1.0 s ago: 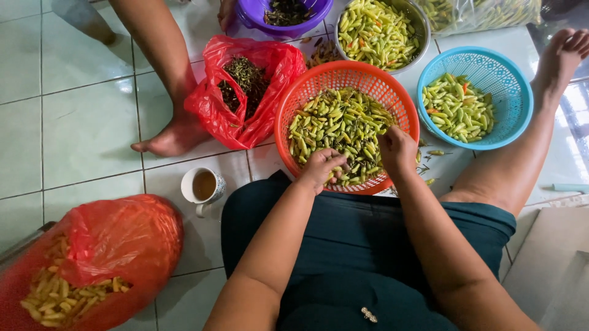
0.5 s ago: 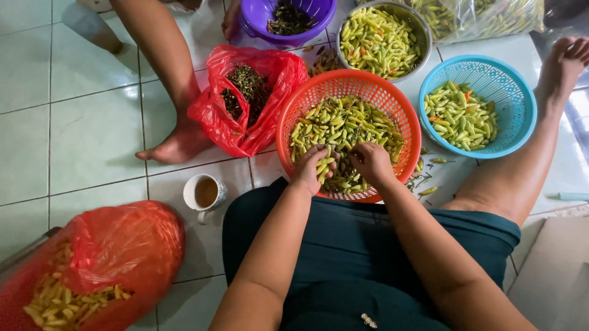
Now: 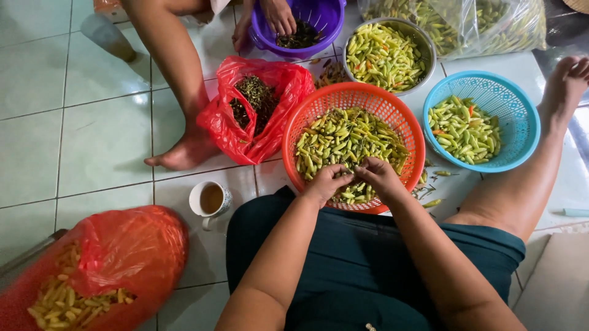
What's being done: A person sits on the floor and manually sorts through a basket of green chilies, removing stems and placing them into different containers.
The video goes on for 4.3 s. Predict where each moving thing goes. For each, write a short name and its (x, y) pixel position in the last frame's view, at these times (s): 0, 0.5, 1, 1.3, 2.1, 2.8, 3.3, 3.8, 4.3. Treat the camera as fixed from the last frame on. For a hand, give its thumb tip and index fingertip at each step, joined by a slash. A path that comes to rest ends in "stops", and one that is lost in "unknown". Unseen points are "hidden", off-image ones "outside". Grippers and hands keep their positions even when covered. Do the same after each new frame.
handful of green chilies: (342, 176) (331, 165) (328, 160) (336, 166) (328, 164) (327, 162) (325, 165) (330, 170) (332, 169)
left hand: (355, 175)/(352, 175) (332, 153)/(335, 155) (335, 154)/(334, 152) (350, 167)/(346, 162) (332, 152)/(332, 148) (340, 156)/(337, 156) (329, 147)/(326, 144) (340, 159)/(340, 156) (348, 165)/(341, 161)
right hand: (351, 168)/(359, 174) (359, 165)/(356, 150) (359, 147)/(361, 147) (348, 155)/(353, 160) (350, 148)/(353, 144) (347, 157)/(353, 161) (345, 176)/(342, 170) (353, 173)/(355, 173) (350, 167)/(353, 169)

